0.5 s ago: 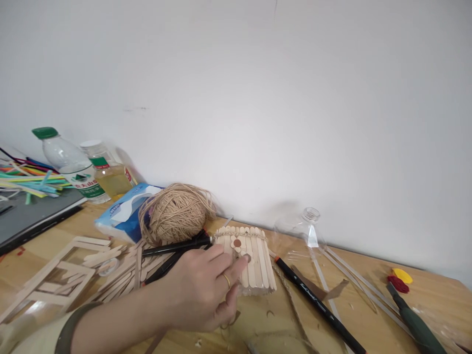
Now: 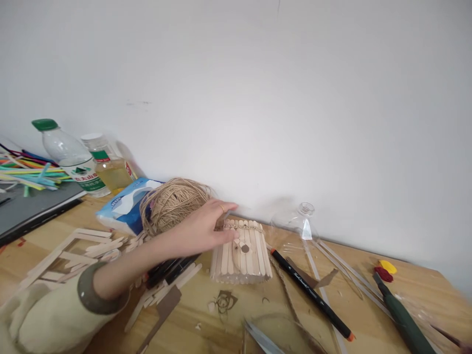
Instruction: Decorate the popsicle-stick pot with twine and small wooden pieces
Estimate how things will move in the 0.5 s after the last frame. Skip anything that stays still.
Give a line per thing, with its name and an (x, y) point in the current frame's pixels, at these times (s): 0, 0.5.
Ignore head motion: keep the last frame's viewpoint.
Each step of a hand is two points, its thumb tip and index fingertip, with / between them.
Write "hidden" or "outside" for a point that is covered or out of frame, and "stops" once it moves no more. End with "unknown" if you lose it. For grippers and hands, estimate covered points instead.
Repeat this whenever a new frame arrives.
small round brown piece: (245, 249) (255, 283)
popsicle-stick pot: (241, 253) (244, 290)
left hand: (235, 233)/(241, 210) (251, 290)/(248, 265)

